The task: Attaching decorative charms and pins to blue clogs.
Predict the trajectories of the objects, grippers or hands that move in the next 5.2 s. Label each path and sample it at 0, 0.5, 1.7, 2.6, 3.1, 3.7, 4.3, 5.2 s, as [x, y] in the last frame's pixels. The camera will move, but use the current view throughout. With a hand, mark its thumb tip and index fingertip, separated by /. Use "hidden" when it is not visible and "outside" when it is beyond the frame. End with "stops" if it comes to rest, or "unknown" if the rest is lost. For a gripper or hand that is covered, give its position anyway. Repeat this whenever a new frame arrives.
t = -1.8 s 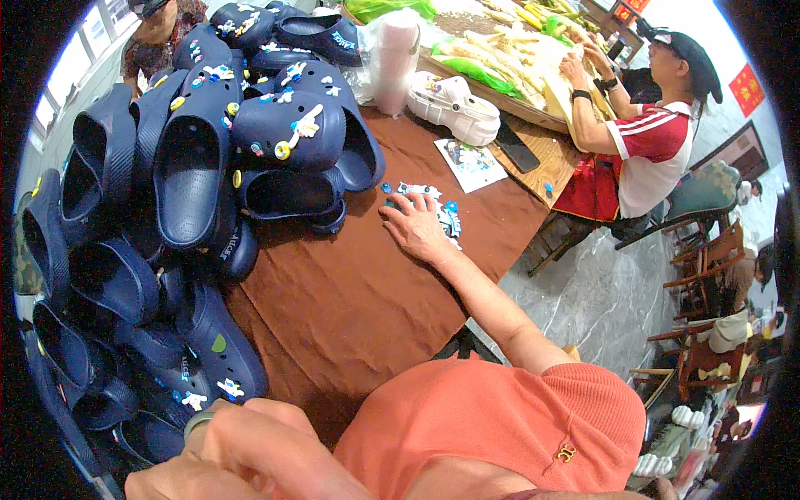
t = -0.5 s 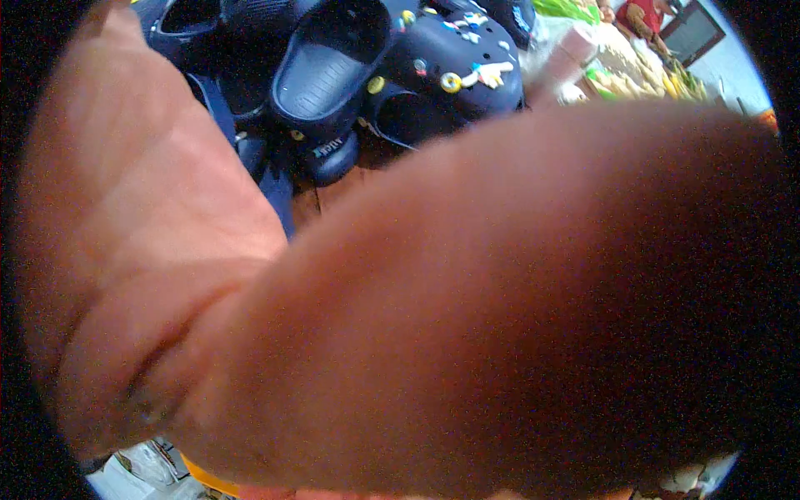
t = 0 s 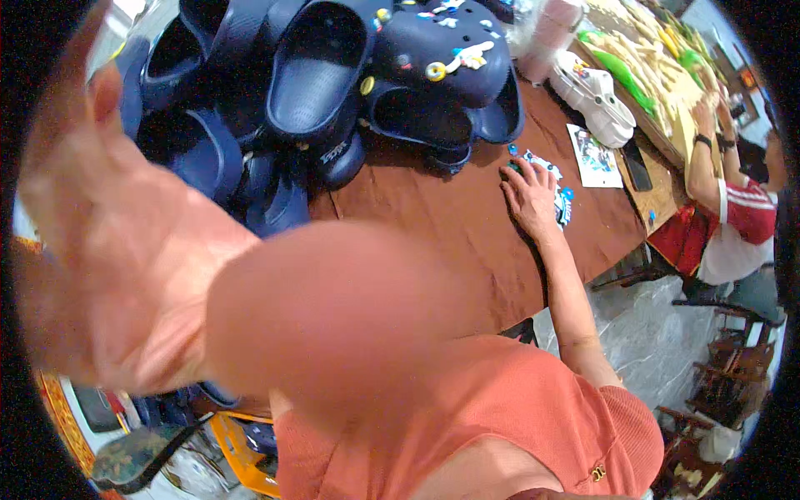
navy blue clog: [56, 281] [56, 281] [67, 301] [413, 287] [453, 269] [426, 274] [432, 270] [395, 292]
right hand: [506, 184]/[506, 169] [509, 186]/[510, 171] [512, 176]/[509, 158] [509, 174]/[509, 159] [486, 251]/[468, 212] [471, 237]/[465, 217] [458, 237]/[466, 228] [443, 244]/[427, 226]

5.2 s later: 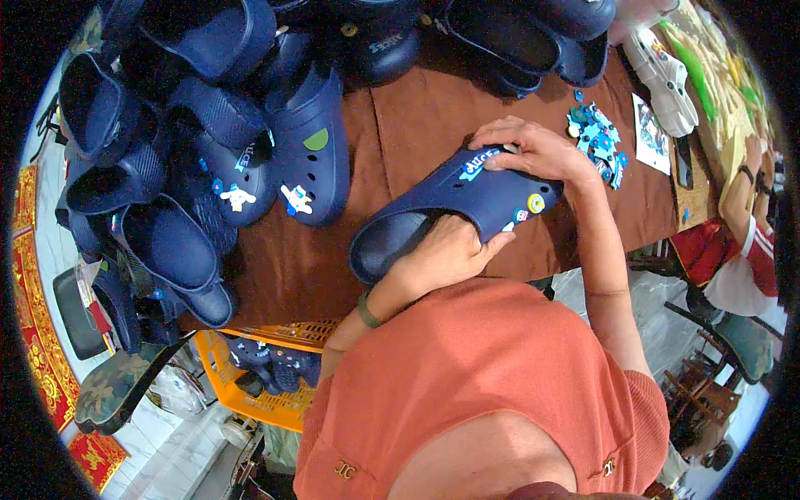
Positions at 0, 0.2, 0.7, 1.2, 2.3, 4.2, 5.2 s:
navy blue clog: [448, 210] [447, 208] [444, 210] [444, 208] [446, 207] [454, 204] [456, 196]
blue Alice banner charm: [479, 164] [479, 168] hidden hidden hidden hidden [569, 154]
round yellow charm: [535, 204] [536, 202] [534, 207] [534, 205] hidden [541, 177] [572, 175]
right hand: [490, 168]/[475, 145] [480, 159]/[476, 144] [464, 187]/[467, 173] [455, 176]/[477, 163] [452, 158]/[475, 160] [528, 175]/[522, 154] [502, 218]/[495, 166]

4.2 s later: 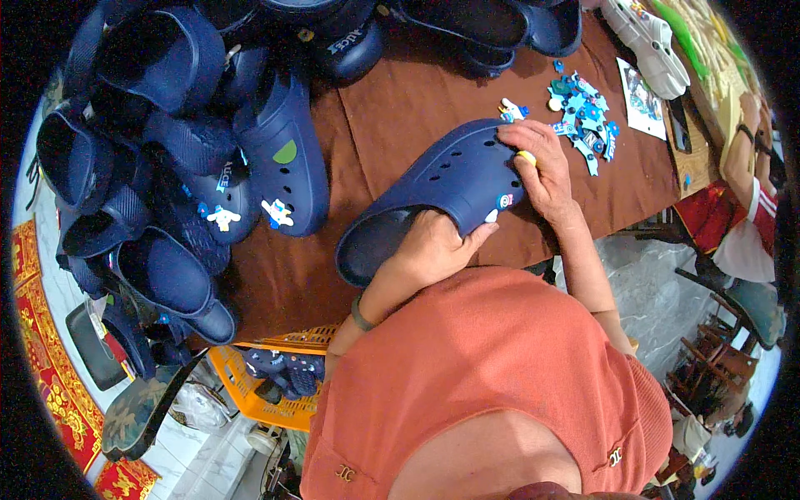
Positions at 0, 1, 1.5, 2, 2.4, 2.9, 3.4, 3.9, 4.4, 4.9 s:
white cartoon character charm: [512, 111] [512, 111] [512, 111] [512, 111] [512, 111] [512, 111] [512, 111] [512, 111] [528, 102] [527, 154]
round yellow charm: [526, 157] [559, 151] stops
round pink and blue charm: [506, 200] [499, 190] [546, 148] hidden hidden hidden hidden [539, 132] hidden hidden
small white heart charm: [491, 216] [486, 207] [488, 209] [487, 208] [484, 206] [485, 205] [486, 204] [549, 123] [541, 113] [532, 103]
left hand: [494, 230]/[481, 202] [487, 215]/[477, 198] [487, 215]/[473, 201] [486, 216]/[468, 210] [487, 215]/[479, 213] [486, 217]/[471, 204] [487, 219]/[468, 214] [491, 221]/[480, 211] [491, 224]/[480, 212] [493, 222]/[483, 199]
right hand: [512, 156]/[503, 136] [488, 205]/[474, 152] [533, 148]/[528, 123] [478, 220]/[498, 190] [487, 216]/[501, 201] [476, 223]/[505, 199] [478, 213]/[499, 198] [541, 129]/[554, 122] [527, 116]/[535, 105] [542, 151]/[530, 133]

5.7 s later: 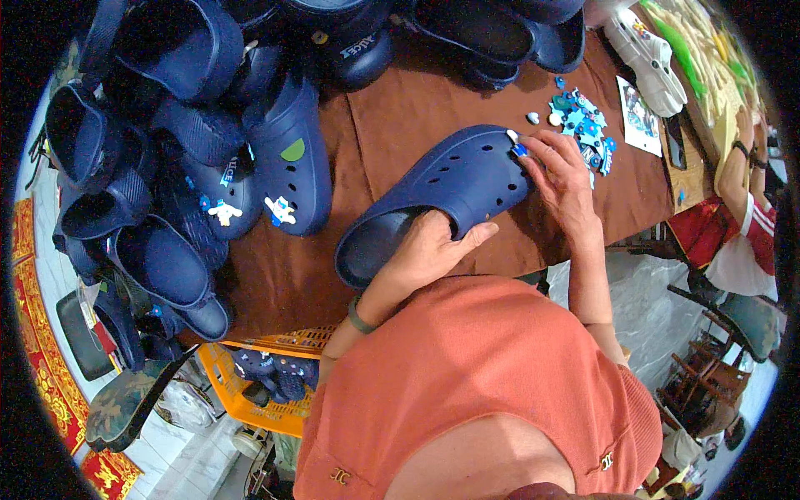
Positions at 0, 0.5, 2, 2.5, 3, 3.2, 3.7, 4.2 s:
navy blue clog: [435, 197] [433, 195] [447, 196] [443, 196] [432, 204] [431, 205] [422, 208] [425, 213]
blue Alice banner charm: hidden hidden [544, 149] [566, 140] [461, 147] [458, 150] [446, 161] [457, 180]
left hand: [491, 229]/[482, 212] [490, 226]/[478, 212] [480, 224]/[469, 216] [485, 232]/[474, 219] [495, 231]/[479, 218] [491, 234]/[481, 216] [497, 231]/[478, 219] [501, 250]/[484, 228]
right hand: [525, 159]/[527, 139] [528, 165]/[513, 143] [539, 157]/[546, 135] [564, 145]/[571, 137] [470, 139]/[469, 127] [471, 143]/[471, 134] [490, 164]/[461, 152] [494, 183]/[470, 171]

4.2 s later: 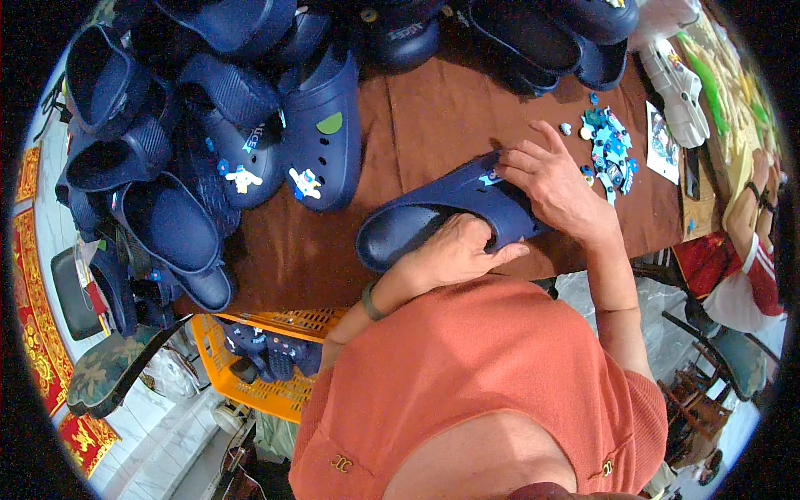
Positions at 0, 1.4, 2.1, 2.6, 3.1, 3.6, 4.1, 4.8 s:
navy blue clog: [452, 206] [462, 206] [450, 208] [457, 206] [459, 207] [457, 206] [463, 204] [481, 187]
blue Alice banner charm: [490, 177] [457, 156] [486, 158] [509, 161] [504, 156] [491, 173] [488, 174] [482, 145]
left hand: [524, 252]/[507, 228] [525, 252]/[512, 231] [521, 249]/[512, 220] [521, 253]/[514, 222] [522, 251]/[517, 226] [521, 250]/[511, 228] [516, 256]/[505, 238] [500, 215]/[491, 205]
right hand: [524, 186]/[501, 171] [472, 146]/[464, 132] [506, 190]/[488, 168] [521, 165]/[515, 147] [525, 165]/[517, 145] [534, 182]/[512, 168] [530, 194]/[504, 172] [582, 182]/[590, 168]

